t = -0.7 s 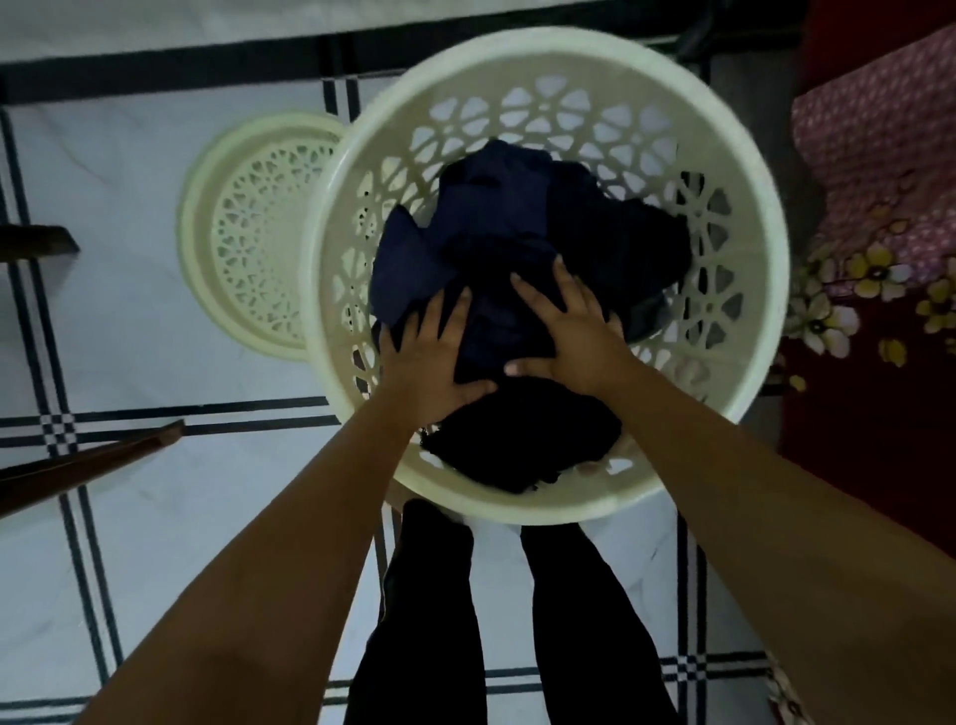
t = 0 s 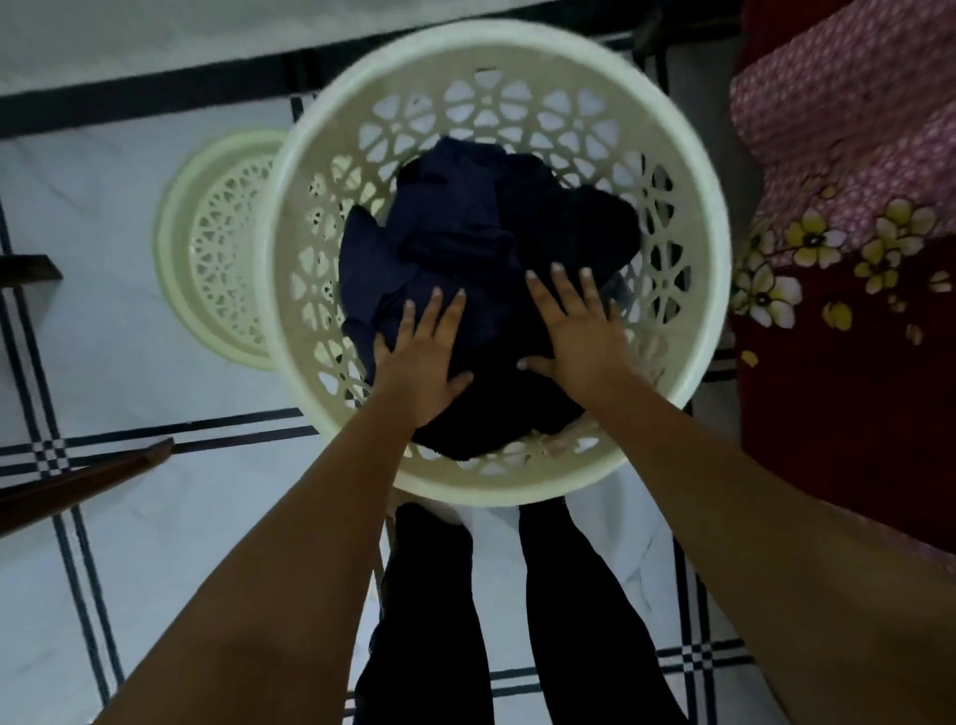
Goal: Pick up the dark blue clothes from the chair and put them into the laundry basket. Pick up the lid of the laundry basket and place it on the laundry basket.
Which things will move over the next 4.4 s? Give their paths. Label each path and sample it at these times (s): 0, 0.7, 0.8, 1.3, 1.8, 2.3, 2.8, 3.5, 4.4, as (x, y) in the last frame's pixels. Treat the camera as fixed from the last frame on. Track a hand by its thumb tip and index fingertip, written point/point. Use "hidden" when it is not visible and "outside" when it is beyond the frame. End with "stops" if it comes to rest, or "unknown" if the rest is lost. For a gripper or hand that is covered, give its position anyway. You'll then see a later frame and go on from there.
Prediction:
cream perforated laundry basket: (491, 263) (494, 266) (495, 239) (509, 105) (635, 159) stops
round cream basket lid: (232, 247) (232, 247) (232, 247) (232, 247) (232, 247) (232, 247) (264, 290) outside (494, 107)
bundle of dark blue clothes: (481, 284) (480, 287) (479, 268) (489, 168) (490, 185) (490, 185) (490, 185) (490, 185) hidden
left hand: (473, 370)/(452, 285) (311, 376)/(309, 374) (309, 351)/(301, 352) (345, 262)/(320, 259) (315, 382)/(348, 374) (287, 371)/(283, 364) (310, 406)/(300, 390) unknown
right hand: (520, 355)/(535, 263) (661, 376)/(658, 355) (666, 350)/(662, 329) (677, 236)/(653, 236) (459, 387)/(449, 399) (338, 373)/(337, 397) (346, 355)/(358, 366) outside (654, 156)/(731, 199)

